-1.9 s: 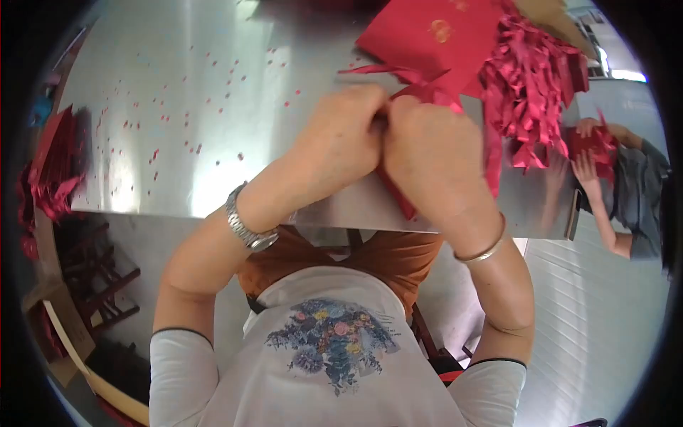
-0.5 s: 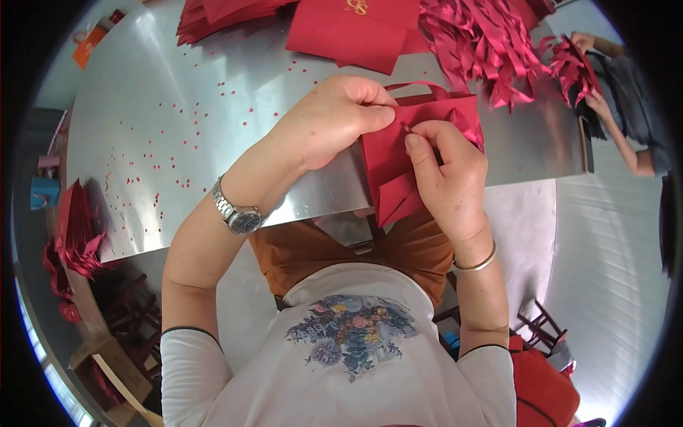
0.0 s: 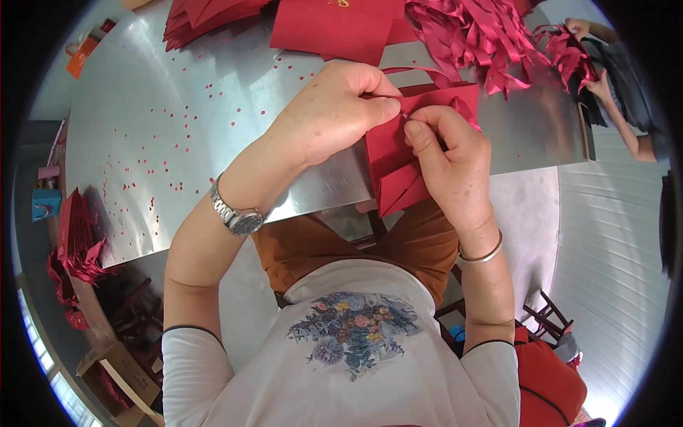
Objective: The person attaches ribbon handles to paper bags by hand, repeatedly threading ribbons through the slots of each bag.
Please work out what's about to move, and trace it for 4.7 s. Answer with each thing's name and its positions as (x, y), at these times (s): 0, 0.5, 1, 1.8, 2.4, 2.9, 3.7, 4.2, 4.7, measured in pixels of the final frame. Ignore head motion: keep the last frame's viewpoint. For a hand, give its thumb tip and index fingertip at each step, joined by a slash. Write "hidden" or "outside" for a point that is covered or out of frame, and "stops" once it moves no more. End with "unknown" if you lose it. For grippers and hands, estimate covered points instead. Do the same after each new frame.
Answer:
red paper gift bag with gold logo: (411, 149) (411, 136) (433, 106) (434, 116) (417, 111) (424, 106) (445, 135) (439, 138) (408, 156)
red satin ribbon: (440, 91) (442, 86) (432, 84) (432, 86) (420, 101) (422, 100) (453, 128) (367, 108) (388, 119)
left hand: (392, 110)/(394, 106) (368, 105)/(377, 98) (357, 104)/(354, 99) (363, 108)/(367, 103) (330, 116)/(338, 106) (347, 100)/(364, 86) (356, 120)/(371, 98) (310, 66)/(311, 63) (332, 73)/(339, 45)
right hand: (408, 125)/(411, 124) (398, 111)/(403, 118) (376, 111)/(386, 113) (378, 115)/(387, 101) (350, 133)/(356, 125) (350, 116)/(359, 108) (379, 160)/(382, 163) (404, 167)/(413, 161) (420, 164)/(449, 130)

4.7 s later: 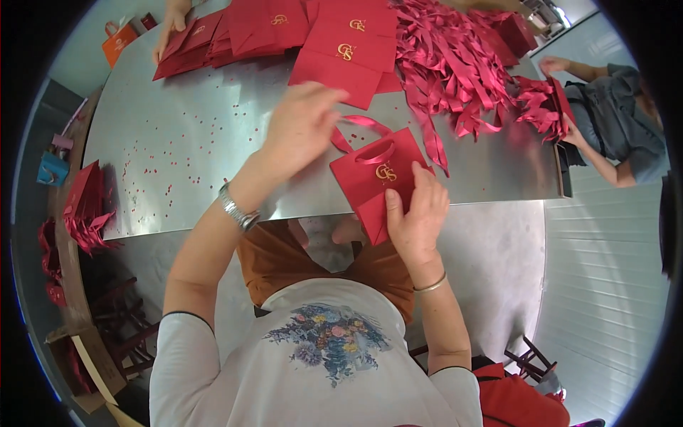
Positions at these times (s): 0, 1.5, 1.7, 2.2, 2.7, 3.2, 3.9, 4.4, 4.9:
red paper gift bag with gold logo: (382, 184) (379, 187) (382, 188) (379, 193) (381, 190) (393, 78) (313, 131) (312, 152) (324, 154)
red satin ribbon: (368, 153) (367, 155) (368, 157) (367, 165) (370, 157) hidden hidden (293, 101) (293, 101)
red satin ribbon: hidden hidden hidden hidden hidden hidden hidden (437, 150) (456, 124)
left hand: (330, 113)/(338, 92) (328, 168)/(325, 163) (335, 168)/(328, 161) (341, 143)/(339, 150) (337, 133)/(337, 148) (258, 143)/(260, 132) (300, 170)/(303, 140) (298, 201)/(304, 168) (306, 142)/(302, 121)
right hand: (392, 191)/(416, 164) (402, 191)/(431, 165) (400, 193)/(436, 163) (402, 200)/(427, 175) (405, 200)/(417, 182) (385, 158)/(390, 126) (493, 335)/(501, 331) (452, 157)/(443, 143) (452, 131)/(446, 130)

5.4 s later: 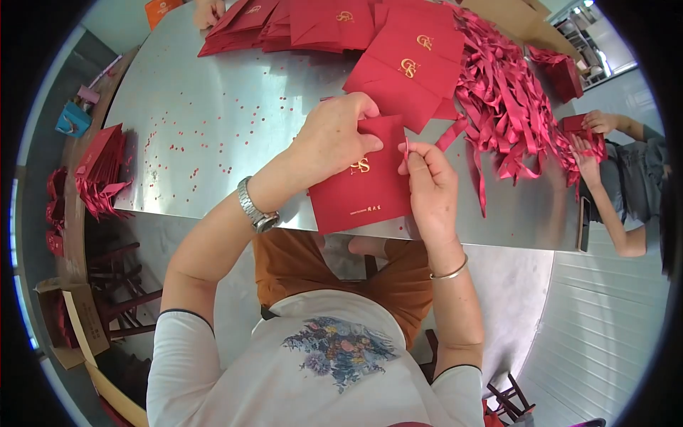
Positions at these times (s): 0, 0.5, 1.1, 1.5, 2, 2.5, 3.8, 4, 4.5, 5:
red paper gift bag with gold logo: (361, 178) (352, 195) (351, 203) (349, 217) (360, 200) (354, 206) (372, 209) (367, 186) (372, 181) (381, 187)
red satin ribbon: (443, 141) (433, 144) (432, 150) (445, 150) (454, 146) (450, 150) (408, 174) (424, 174) (446, 177) (419, 163)
left hand: (378, 142)/(369, 121) (364, 154)/(368, 144) (363, 159)/(370, 156) (362, 160)/(364, 150) (358, 142)/(371, 141) (361, 150)/(370, 158) (328, 174)/(326, 168) (331, 150)/(327, 149) (336, 140)/(335, 139) (351, 144)/(352, 141)
right hand: (411, 154)/(400, 151) (388, 161)/(392, 157) (382, 164)/(388, 170) (369, 173)/(375, 170) (372, 155)/(384, 140) (367, 167)/(384, 154) (404, 183)/(417, 152) (445, 214)/(454, 175) (495, 262)/(499, 211) (441, 191)/(431, 175)

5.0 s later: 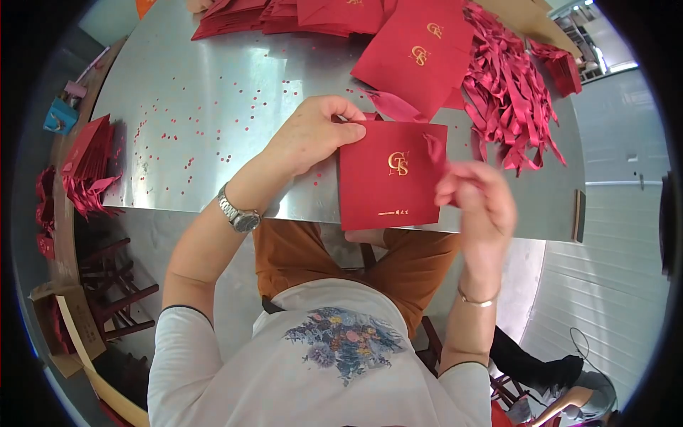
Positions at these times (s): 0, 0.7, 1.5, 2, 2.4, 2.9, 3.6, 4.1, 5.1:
red paper gift bag with gold logo: (392, 175) (380, 178) (365, 174) (366, 173) (361, 174) (359, 174) (378, 165) (406, 148) (405, 158)
red satin ribbon: (437, 153) (411, 160) (415, 158) (422, 156) (421, 159) (418, 153) (416, 144) (428, 142) (363, 139)
left hand: (362, 130)/(361, 127) (369, 156)/(370, 153) (367, 164)/(373, 156) (363, 155)/(365, 150) (366, 153)/(368, 152) (368, 157)/(369, 154) (369, 153)/(372, 151) (369, 149)/(375, 147) (299, 93)/(301, 88)
right hand: (459, 181)/(448, 165) (390, 167)/(391, 173) (388, 172)/(396, 185) (386, 176)/(397, 189) (385, 170)/(390, 177) (384, 166)/(394, 180) (386, 164)/(396, 175) (384, 168)/(397, 177) (403, 210)/(429, 169)

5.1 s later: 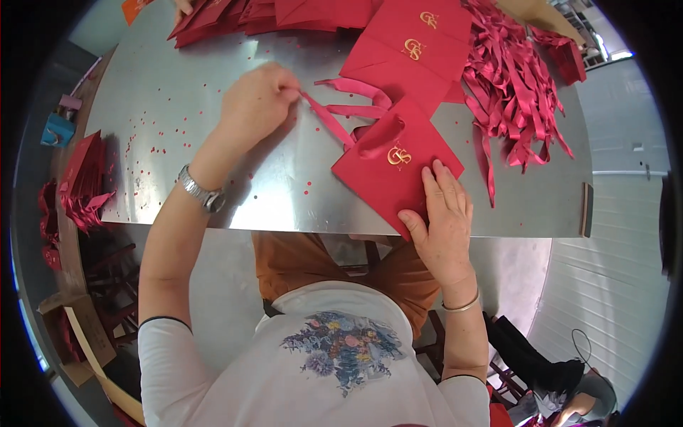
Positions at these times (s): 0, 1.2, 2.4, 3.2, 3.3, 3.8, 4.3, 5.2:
red paper gift bag with gold logo: (397, 165) (383, 160) (584, 163) (579, 157) stops
red paper gift bag with gold logo: (402, 64) (402, 64) (402, 64) (394, 78) (393, 79) (362, 166) (386, 181) (387, 187)
red satin ribbon: (486, 165) (486, 165) (486, 165) (482, 160) (488, 161) (481, 150) (462, 136) (455, 130)
left hand: (287, 94)/(289, 89) (335, 177)/(321, 159) (387, 158)/(394, 143) (410, 52)/(422, 28) (407, 52)/(419, 28) (364, 134)/(360, 113) (396, 150)/(400, 138) (401, 150)/(409, 133)
right hand: (403, 213)/(429, 169) (390, 212)/(414, 171) (583, 201)/(577, 197) (475, 206)/(472, 197) (469, 211)/(470, 206) (470, 184)/(471, 176) (429, 165)/(434, 160) (424, 151)/(427, 152)

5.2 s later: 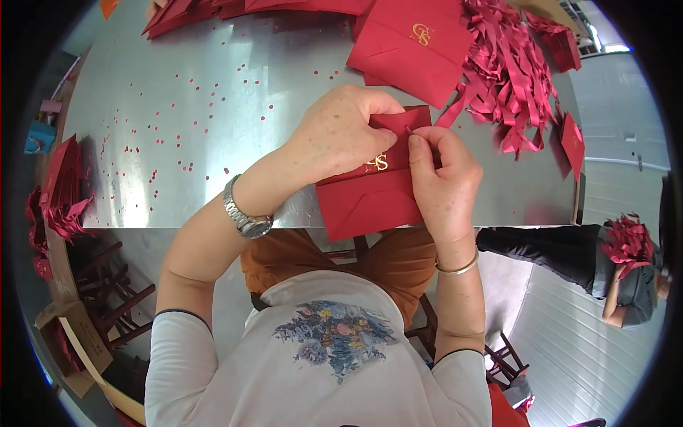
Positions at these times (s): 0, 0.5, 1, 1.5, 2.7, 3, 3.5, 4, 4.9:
red paper gift bag with gold logo: (374, 176) (374, 183) (371, 183) (369, 185) (361, 178) (353, 171) (349, 169) (384, 170) (380, 185)
red satin ribbon: (448, 115) (451, 113) (453, 112) (449, 113) (415, 146) (421, 138) (435, 156) (427, 133) (430, 147)
left hand: (389, 137)/(397, 118) (381, 140)/(392, 125) (384, 118)/(393, 120) (392, 125)/(395, 121) (314, 153)/(308, 148) (304, 142)/(301, 139) (300, 140)/(298, 135) (352, 133)/(351, 126) (354, 145)/(357, 143)
right hand: (413, 138)/(417, 139) (411, 137)/(413, 138) (401, 138)/(412, 128) (402, 149)/(418, 139) (481, 147)/(474, 132) (491, 180)/(493, 173) (510, 230)/(519, 219) (379, 176)/(399, 153) (374, 156)/(381, 151)

